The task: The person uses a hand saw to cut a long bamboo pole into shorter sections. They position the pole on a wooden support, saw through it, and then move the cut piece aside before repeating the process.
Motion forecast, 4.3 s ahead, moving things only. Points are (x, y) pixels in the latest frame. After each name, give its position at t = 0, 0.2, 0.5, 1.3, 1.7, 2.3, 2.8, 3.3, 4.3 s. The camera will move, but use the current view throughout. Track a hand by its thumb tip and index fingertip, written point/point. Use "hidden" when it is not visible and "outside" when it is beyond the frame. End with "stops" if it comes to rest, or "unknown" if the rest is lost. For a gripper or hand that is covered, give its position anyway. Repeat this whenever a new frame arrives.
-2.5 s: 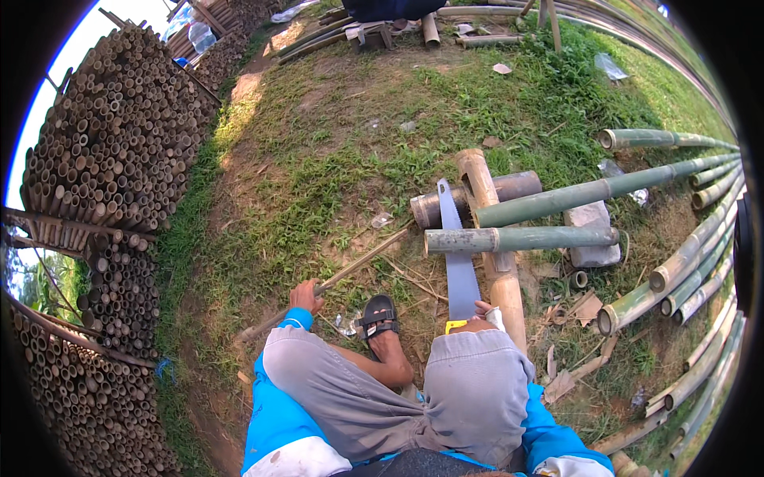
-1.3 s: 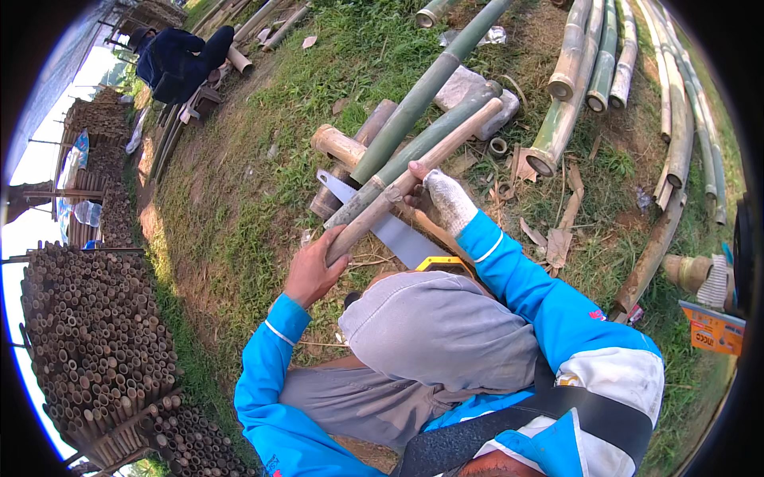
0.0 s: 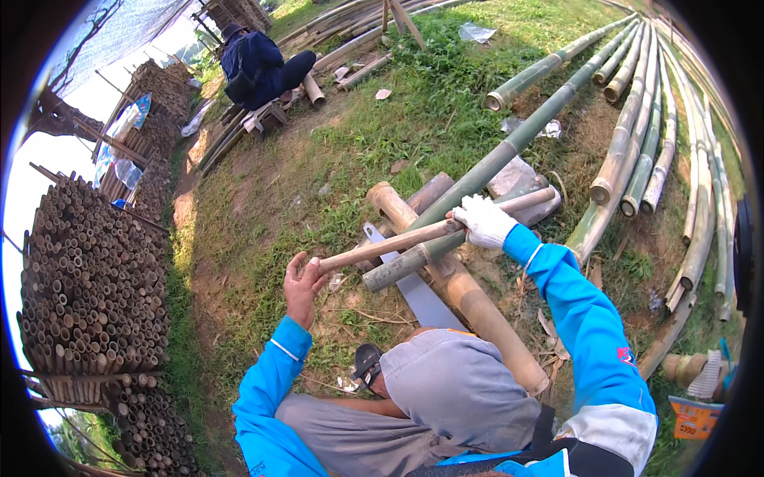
thin tan bamboo stick: (437, 230) (458, 228) (464, 224) (457, 225) (468, 221) (470, 219) (451, 228) stops
hand saw with yellow and black handle: (418, 296) (418, 296) (418, 296) (418, 296) (418, 296) (418, 296) (418, 296) (438, 313) (460, 366)
left hand: (315, 261)/(307, 255) (361, 274)/(357, 264) (367, 273)/(363, 261) (375, 288)/(367, 263) (384, 290)/(377, 264) (413, 277)/(410, 242) (439, 255)/(427, 234) (446, 246)/(438, 230) (440, 259)/(428, 226)
right hand: (468, 233)/(453, 218) (487, 222)/(474, 207) (495, 219)/(479, 205) (485, 216)/(472, 207) (485, 210)/(476, 202) (480, 221)/(473, 200) (454, 360)/(453, 353) (479, 368)/(474, 356) (521, 412)/(523, 391)

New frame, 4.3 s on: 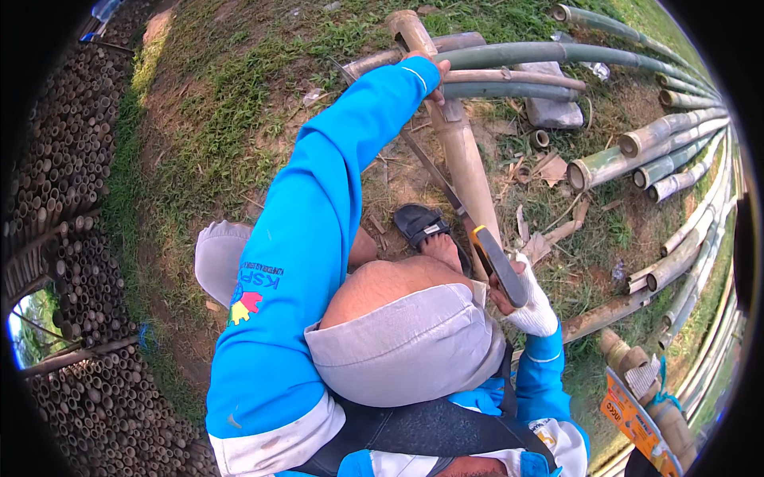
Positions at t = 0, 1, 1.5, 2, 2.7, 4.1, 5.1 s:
hand saw with yellow and black handle: (460, 210) (400, 116) (405, 117) (391, 140) (382, 137) (385, 130) (406, 95)
left hand: (442, 103)/(441, 67) (430, 95)/(429, 58) (440, 99)/(432, 65) (439, 96)/(431, 61) (440, 95)/(433, 60) (439, 98)/(430, 64) (375, 119)/(361, 90)
right hand: (490, 296)/(499, 272) (425, 195)/(415, 153) (422, 226)/(425, 187) (390, 242)/(397, 204) (379, 243)/(389, 200) (384, 230)/(392, 191) (406, 195)/(429, 167)

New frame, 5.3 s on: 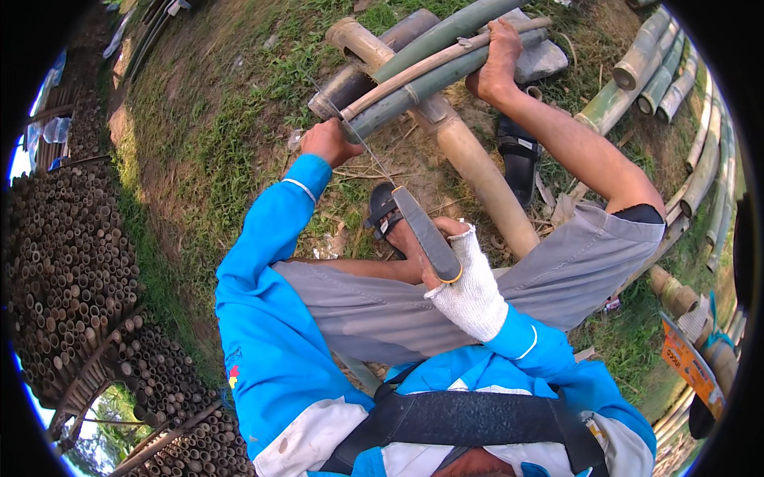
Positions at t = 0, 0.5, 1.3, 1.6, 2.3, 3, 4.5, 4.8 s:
hand saw with yellow and black handle: (382, 171) (382, 164) (395, 171) (385, 153) (407, 183) (413, 190) (439, 219) (364, 120)
left hand: (361, 149)/(336, 131) (359, 149)/(335, 133) (367, 152)/(345, 150) (364, 150)/(342, 145) (365, 151)/(352, 150) (366, 151)/(353, 150) (364, 153)/(349, 140) (366, 147)/(353, 136)
right hand: (421, 261)/(434, 218) (424, 243)/(432, 201) (446, 248)/(447, 209) (440, 235)/(439, 192) (460, 257)/(455, 221) (459, 263)/(460, 226) (485, 290)/(488, 253) (403, 170)/(402, 138)

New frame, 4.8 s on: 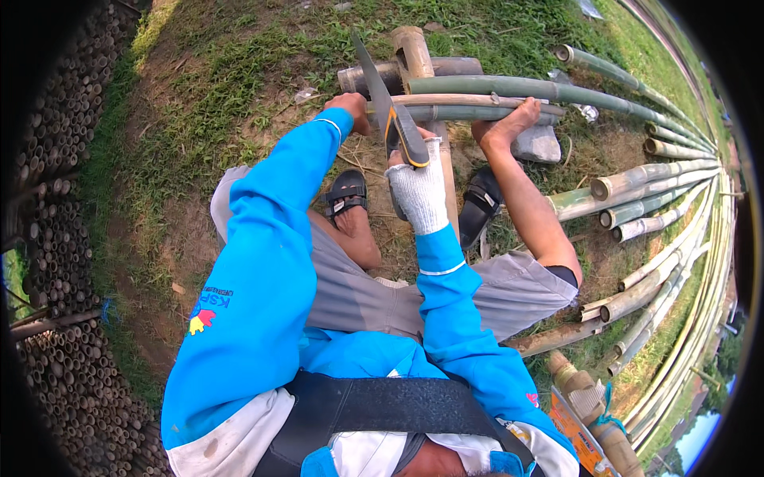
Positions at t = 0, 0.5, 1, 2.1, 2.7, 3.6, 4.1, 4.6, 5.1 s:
hand saw with yellow and black handle: (386, 105) (392, 127) (405, 186) (391, 116) (390, 113) (409, 209) (398, 171) (384, 113) (388, 106)
right hand: (391, 159)/(405, 135) (388, 199)/(408, 167) (418, 258)/(431, 226) (386, 183)/(411, 148) (394, 177)/(412, 149) (415, 298)/(432, 264) (403, 255)/(423, 220) (387, 178)/(402, 153) (383, 170)/(401, 143)

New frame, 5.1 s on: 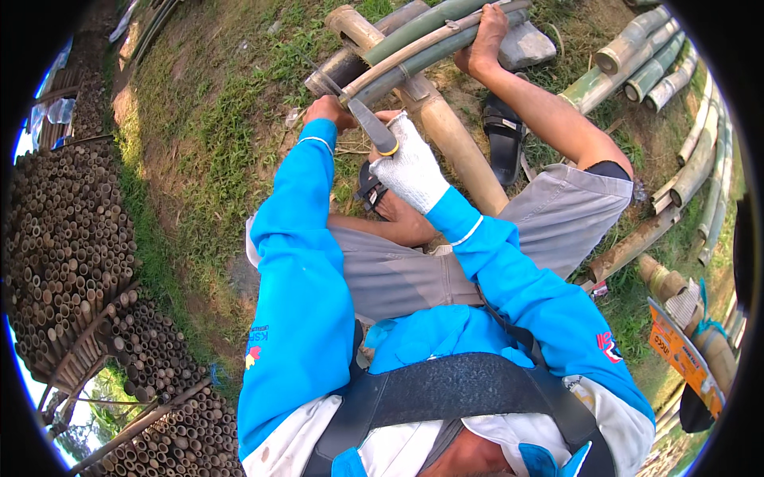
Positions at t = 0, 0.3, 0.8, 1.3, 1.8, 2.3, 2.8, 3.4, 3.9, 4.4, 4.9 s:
hand saw with yellow and black handle: (346, 98) (407, 179) (385, 153) (344, 105) (354, 107) (378, 132) (407, 170) (410, 173) (375, 138) (374, 134) (402, 162)
right hand: (377, 155)/(379, 123) (452, 264)/(454, 219) (431, 227)/(431, 188) (381, 163)/(382, 132) (378, 163)/(385, 132) (415, 196)/(417, 161) (458, 237)/(460, 201) (456, 238)/(459, 203) (418, 203)/(418, 167) (414, 200)/(423, 159) (450, 225)/(457, 185)

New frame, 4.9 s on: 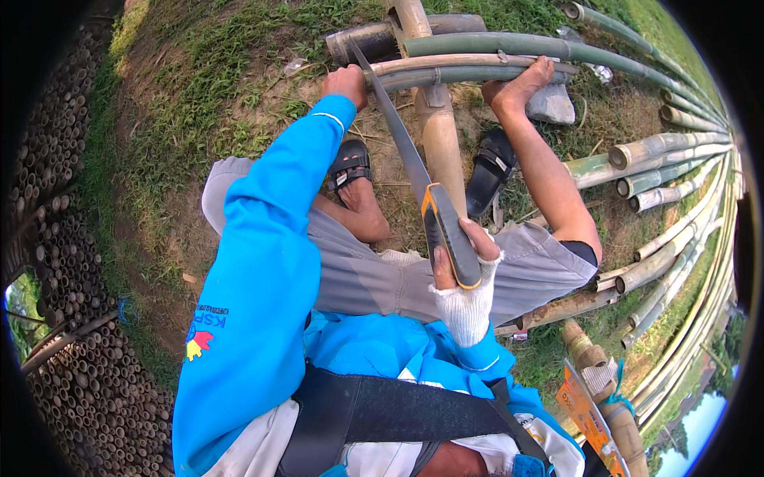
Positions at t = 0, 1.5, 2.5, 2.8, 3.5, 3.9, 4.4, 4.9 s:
hand saw with yellow and black handle: (413, 163) (383, 97) (385, 97) (384, 101) (385, 86) (405, 153) (413, 172) (392, 127)
left hand: (354, 92)/(347, 81) (363, 99)/(356, 87) (364, 95)/(355, 90) (368, 110)/(357, 105) (365, 88)/(353, 74) (359, 92)/(354, 75) (364, 90)/(358, 74) (362, 85)/(357, 72)
right hand: (432, 243)/(459, 211) (399, 160)/(416, 128) (404, 163)/(423, 132) (398, 166)/(415, 129) (385, 146)/(402, 107) (411, 233)/(430, 195) (420, 256)/(443, 221) (412, 196)/(428, 159)

